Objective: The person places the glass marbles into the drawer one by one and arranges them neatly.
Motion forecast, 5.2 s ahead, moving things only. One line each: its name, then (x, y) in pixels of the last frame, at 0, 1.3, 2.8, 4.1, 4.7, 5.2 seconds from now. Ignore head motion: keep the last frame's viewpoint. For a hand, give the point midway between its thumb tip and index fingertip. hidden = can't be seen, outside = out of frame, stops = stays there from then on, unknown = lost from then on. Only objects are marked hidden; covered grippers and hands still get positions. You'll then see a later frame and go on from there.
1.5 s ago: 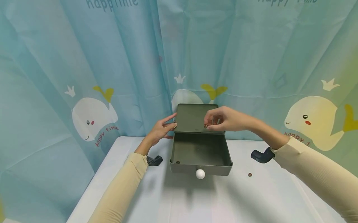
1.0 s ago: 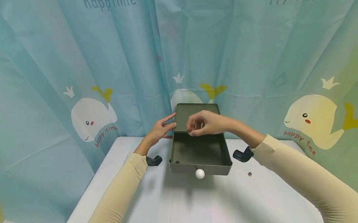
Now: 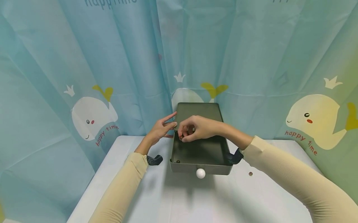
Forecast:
dark glass marble: (181, 138) (183, 162) hidden hidden hidden hidden
right hand: (182, 140) (188, 137) (232, 134) (254, 154) (253, 162) (251, 169)

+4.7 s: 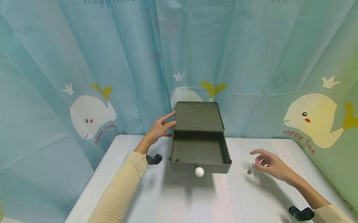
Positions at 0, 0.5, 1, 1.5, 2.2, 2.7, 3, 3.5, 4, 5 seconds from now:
reddish glass marble: (249, 172) (249, 172) (249, 172) (249, 172) (249, 171) (249, 171) (249, 171) (249, 171) (248, 170) (249, 161)
right hand: (252, 161) (250, 167) (250, 171) (249, 173) (249, 174) (249, 174) (249, 174) (249, 174) (249, 173) (250, 163)

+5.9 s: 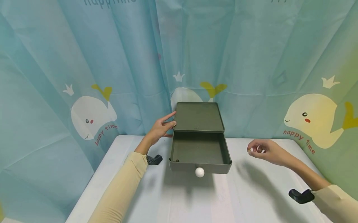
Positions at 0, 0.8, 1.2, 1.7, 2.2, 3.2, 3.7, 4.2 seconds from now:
reddish glass marble: (249, 151) (247, 143) (245, 138) (241, 131) (226, 124) (196, 126) (185, 132) (180, 137)
right hand: (249, 154) (248, 147) (247, 142) (242, 134) (228, 127) (197, 130) (186, 136) (181, 140)

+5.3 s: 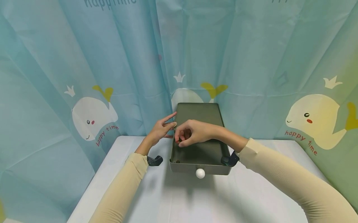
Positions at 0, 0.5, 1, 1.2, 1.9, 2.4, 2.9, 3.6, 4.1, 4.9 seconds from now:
reddish glass marble: (178, 142) (176, 159) stops
right hand: (179, 145) (178, 144) (178, 143) (179, 142) (196, 139) (215, 145) (230, 150) (244, 166) (232, 180) (201, 181)

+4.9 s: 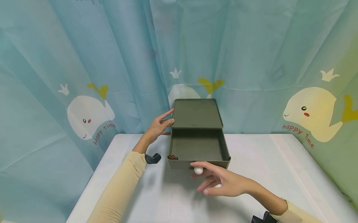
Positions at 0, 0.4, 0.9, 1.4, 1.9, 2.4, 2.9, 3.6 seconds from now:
dark green drawer with white knob: (199, 149) (199, 149) (199, 150) (199, 148) (198, 140) (197, 136) (197, 135) (197, 132)
right hand: (199, 178) (196, 176) (196, 174) (196, 170) (195, 158) (192, 149) (192, 144) (193, 139)

